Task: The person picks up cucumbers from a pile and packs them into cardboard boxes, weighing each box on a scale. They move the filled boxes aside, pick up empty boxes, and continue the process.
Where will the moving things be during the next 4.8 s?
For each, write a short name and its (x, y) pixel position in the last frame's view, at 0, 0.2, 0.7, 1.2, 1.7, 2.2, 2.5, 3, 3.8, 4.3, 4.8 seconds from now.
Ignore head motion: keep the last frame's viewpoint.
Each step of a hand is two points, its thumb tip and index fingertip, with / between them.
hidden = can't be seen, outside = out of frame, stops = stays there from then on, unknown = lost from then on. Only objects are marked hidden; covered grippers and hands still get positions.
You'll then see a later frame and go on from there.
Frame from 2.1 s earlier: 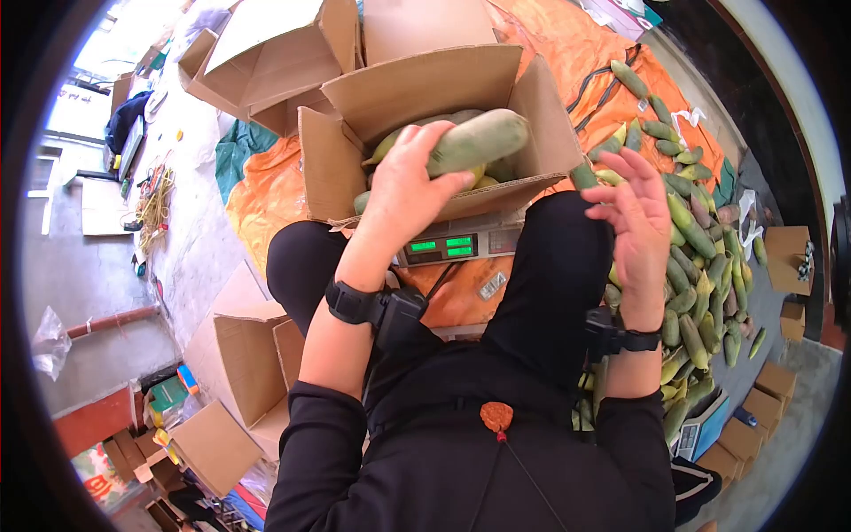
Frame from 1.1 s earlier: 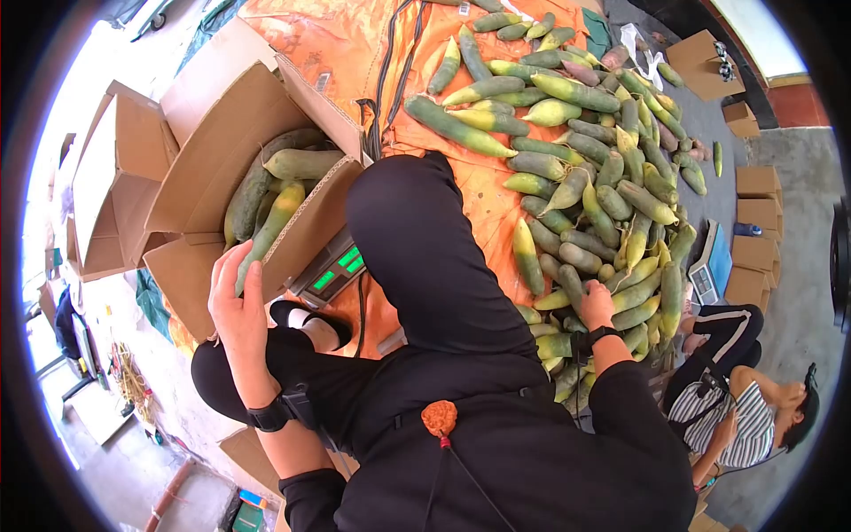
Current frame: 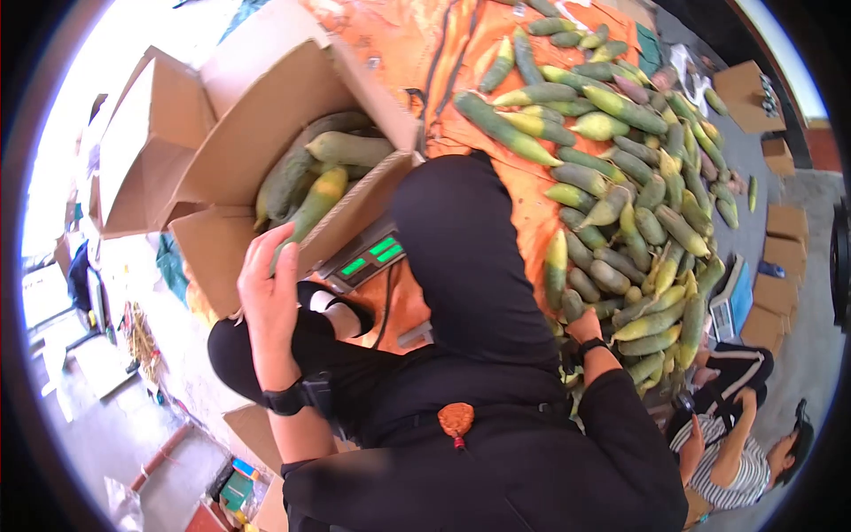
large green cucumber with yellowish tip: (573, 306) (575, 280) (600, 77) (567, 71) (554, 41) (293, 148) (304, 201) (292, 189) stops
empty brown cardboard box: (257, 432) (257, 432) (257, 432) (257, 432) (257, 432) (257, 432) (257, 432) (257, 432) (171, 396) (74, 202) (97, 153)
left hand: (290, 246)/(288, 229) (284, 248)/(280, 229) (264, 259)/(259, 232) (237, 277)/(227, 251) (244, 260)/(231, 228) (242, 248)/(207, 211) (241, 264)/(213, 233) (295, 442)/(262, 438) (191, 457)/(188, 448) (51, 286)/(52, 273) (54, 189)/(60, 177)
right hand: (569, 326)/(586, 311) (566, 301)/(581, 281) (550, 114)/(593, 53) (487, 109)/(544, 30) (417, 81)/outside (309, 131)/(315, 81) (329, 137)/(327, 101) (361, 122)/(348, 82) (356, 140)/(343, 77) (347, 147)/(335, 81) (337, 150)/(320, 73)

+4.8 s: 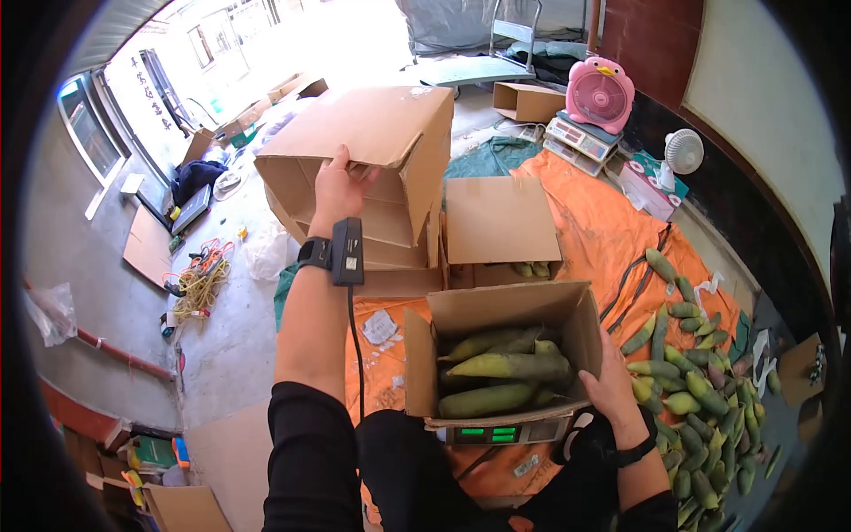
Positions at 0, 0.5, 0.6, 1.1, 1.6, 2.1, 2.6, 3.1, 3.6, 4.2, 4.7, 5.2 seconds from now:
large green cucumber with yellowish tip: (512, 366) (512, 366) (512, 366) (511, 361) (456, 351) (306, 431) outside outside hidden hidden hidden hidden
open cardboard box of cucumbers: (505, 356) (508, 353) (510, 352) (509, 348) (468, 338) (312, 413) (336, 530) (343, 513) stops
empty brown cardboard box: (362, 162) (357, 163) (357, 163) (357, 163) (357, 163) (357, 163) (357, 163) (357, 163) (357, 163) (365, 153) (374, 157) (476, 256)
left hand: (341, 147)/(349, 146) (430, 361)/(414, 354) (435, 368)/(412, 374) (420, 361)/(403, 367) (367, 352)/(352, 354) (238, 450)/(232, 450) outside outside (266, 422)/(266, 413) (334, 146)/(349, 159) (373, 170)/(376, 162) (442, 323)/(444, 318)
right hand: (585, 375)/(607, 326) (589, 363)/(605, 332) (594, 352)/(606, 334) (601, 335)/(607, 336) (548, 327)/(555, 330) (362, 410)/(380, 408) (357, 513)/(360, 510) (339, 475)/(349, 472) (518, 400)/(521, 398) (541, 413)/(541, 401) (547, 416)/(547, 402) (542, 422)/(543, 411)

